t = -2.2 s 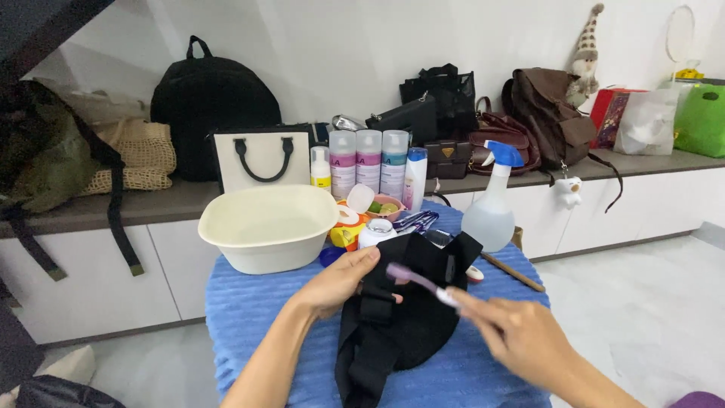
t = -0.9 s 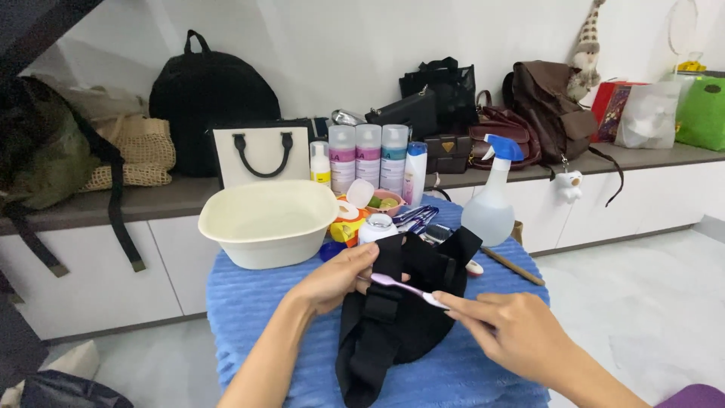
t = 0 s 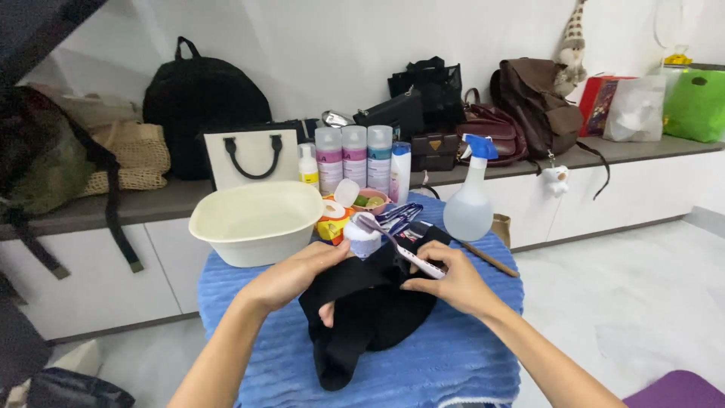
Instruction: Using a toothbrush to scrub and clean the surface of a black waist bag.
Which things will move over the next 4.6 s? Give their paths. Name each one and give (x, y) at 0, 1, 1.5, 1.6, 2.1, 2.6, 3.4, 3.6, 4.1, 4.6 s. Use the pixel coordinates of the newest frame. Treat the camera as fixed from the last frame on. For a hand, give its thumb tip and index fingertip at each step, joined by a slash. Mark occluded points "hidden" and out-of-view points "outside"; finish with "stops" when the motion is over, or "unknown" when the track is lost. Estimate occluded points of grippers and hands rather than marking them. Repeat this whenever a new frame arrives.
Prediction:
purple and white toothbrush: (404, 252) (418, 220) (427, 213) (436, 208) (448, 201) (476, 200) (252, 214) (279, 196) (316, 203) (420, 208)
black waist bag: (372, 306) (384, 292) (386, 291) (385, 291) (388, 296) (385, 293) (367, 312) (370, 305) (380, 291) (381, 292)
left hand: (352, 245)/(366, 274) (385, 225)/(400, 235) (404, 233)/(402, 209) (398, 223)/(396, 206) (411, 228)/(406, 243) (390, 255)/(406, 248) (386, 277)/(394, 235) (385, 277)/(396, 234) (382, 273)/(398, 218) (382, 274)/(394, 210)
right hand: (405, 289)/(409, 271) (399, 253)/(418, 212) (409, 246)/(424, 208) (417, 234)/(423, 213) (420, 223)/(410, 225) (458, 206)/(451, 221) (244, 218)/(256, 215) (276, 197)/(286, 197) (330, 202)/(322, 199) (436, 216)/(426, 206)

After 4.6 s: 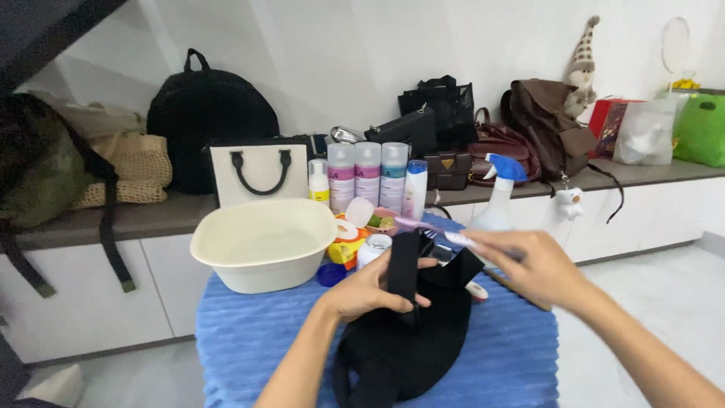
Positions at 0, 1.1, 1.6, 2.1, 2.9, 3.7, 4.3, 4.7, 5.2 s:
purple and white toothbrush: (453, 237) (448, 280) (455, 307) (434, 301) (439, 266) (428, 258) (431, 226) (464, 230) (473, 300)
left hand: (409, 312)/(421, 237) (404, 329)/(415, 240) (399, 338)/(409, 235) (394, 326)/(417, 240) (387, 250)/(428, 253) (422, 316)/(424, 329) (432, 270)/(421, 308) (439, 293)/(442, 300) (428, 296)/(428, 305)
right hand: (473, 247)/(460, 235) (474, 288)/(453, 276) (475, 311)/(451, 302) (460, 309)/(437, 294) (467, 277)/(449, 266) (424, 267)/(429, 280) (414, 258)/(415, 264) (477, 249)/(461, 252) (494, 319)/(480, 299)

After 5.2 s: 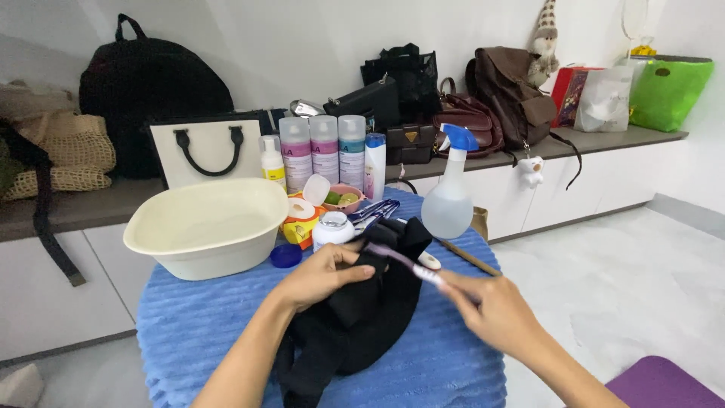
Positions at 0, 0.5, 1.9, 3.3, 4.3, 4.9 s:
purple and white toothbrush: (423, 272) (418, 295) (404, 275) (418, 272) (398, 306) (386, 228)
left hand: (375, 271)/(377, 280) (367, 268)/(385, 255) (354, 287)/(372, 256) (343, 223)/(384, 254) (321, 212)/(378, 244) (358, 271)/(376, 243)
right hand: (441, 289)/(430, 271) (439, 306)/(425, 293) (434, 292)/(417, 282) (442, 291)/(429, 277) (430, 325)/(411, 309) (381, 255)/(379, 235)

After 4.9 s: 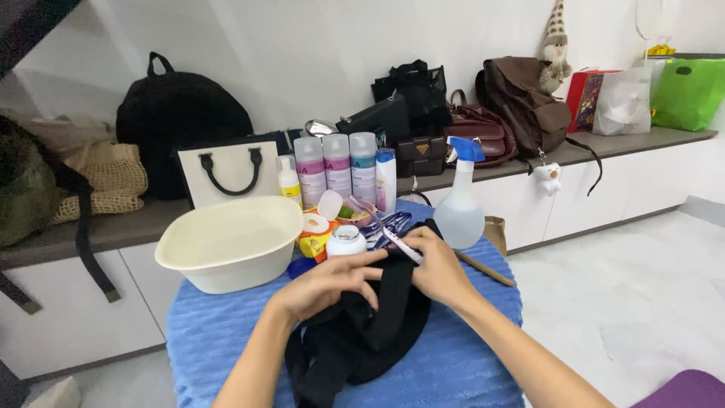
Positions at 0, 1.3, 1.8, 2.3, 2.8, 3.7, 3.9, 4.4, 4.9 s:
purple and white toothbrush: (395, 239) (424, 235) (430, 238) (366, 255) (245, 224) (268, 235) (278, 238) (345, 318) (385, 306)
left hand: (367, 280)/(386, 253) (341, 303)/(339, 315) (327, 286)/(309, 297) (318, 286)/(329, 289) (319, 281)/(327, 282) (315, 282)/(324, 281) (316, 284)/(324, 282) (297, 275)/(318, 272) (301, 284)/(313, 274)
right hand: (391, 265)/(389, 246) (425, 256)/(413, 245) (426, 262)/(416, 253) (361, 264)/(368, 222) (259, 229)/(255, 214) (268, 229)/(279, 223) (286, 235)/(290, 235) (366, 332)/(356, 318) (409, 321)/(397, 313)

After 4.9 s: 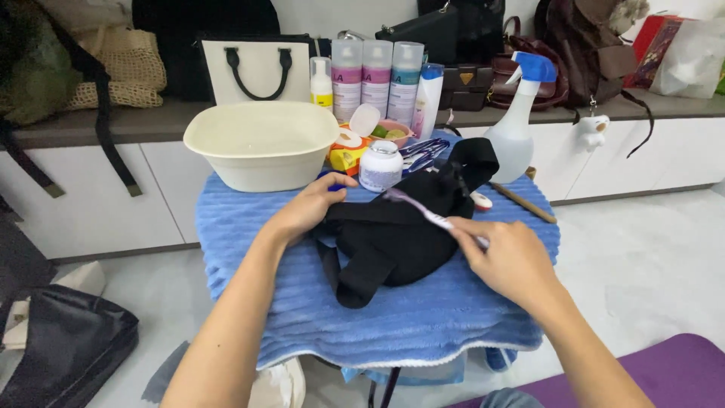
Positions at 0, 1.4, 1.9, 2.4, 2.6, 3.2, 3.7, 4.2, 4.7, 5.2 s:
purple and white toothbrush: (436, 219) (477, 235) (467, 252) (478, 217) (448, 235) (458, 215) (470, 221) (516, 198) (445, 97) (502, 109)
left hand: (340, 191)/(352, 185) (347, 205)/(356, 199) (343, 207)/(342, 202) (345, 209)/(332, 206) (344, 208)/(329, 206) (325, 191)/(331, 182) (332, 196)/(331, 188) (348, 179)/(339, 186) (419, 115)/(415, 118) (395, 187)/(385, 163)
right hand: (462, 235)/(447, 228) (498, 251)/(492, 240) (494, 274)/(487, 256) (499, 236)/(497, 224) (472, 257)/(462, 237) (475, 229)/(478, 231) (488, 245)/(488, 225) (536, 218)/(528, 199) (410, 114)/(403, 127) (463, 115)/(461, 115)

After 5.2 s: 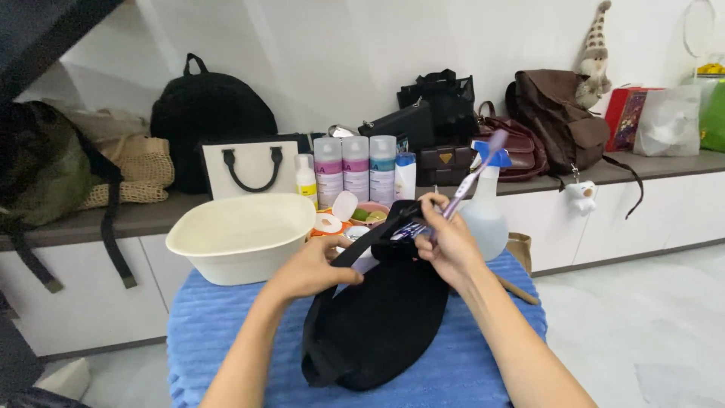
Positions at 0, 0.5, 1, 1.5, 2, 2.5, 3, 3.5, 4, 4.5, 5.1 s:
purple and white toothbrush: (460, 193) (516, 211) (515, 229) (522, 220) (524, 231) (557, 251) (588, 263) (531, 252) (316, 218) (276, 232) (293, 223)
black waist bag: (383, 314) (384, 312) (384, 312) (370, 311) (343, 320) (338, 326) (338, 328) (341, 332) (342, 331) (324, 336) (334, 333)
left hand: (360, 275)/(354, 250) (344, 225)/(352, 237) (376, 300)/(390, 248) (301, 317)/(321, 336) (268, 293)/(274, 282) (269, 331)/(258, 305) (248, 356)/(239, 372) (264, 353)/(268, 358) (257, 330)/(272, 337) (237, 309)/(268, 334) (248, 325)/(268, 338)
right hand: (425, 200)/(423, 200) (479, 192)/(467, 190) (497, 199)/(486, 191) (494, 195)/(499, 182) (501, 201)/(511, 189) (516, 228)/(520, 221) (523, 295)/(512, 265) (542, 280)/(541, 243) (317, 236)/(324, 231) (274, 225)/(278, 224) (302, 218)/(306, 218)

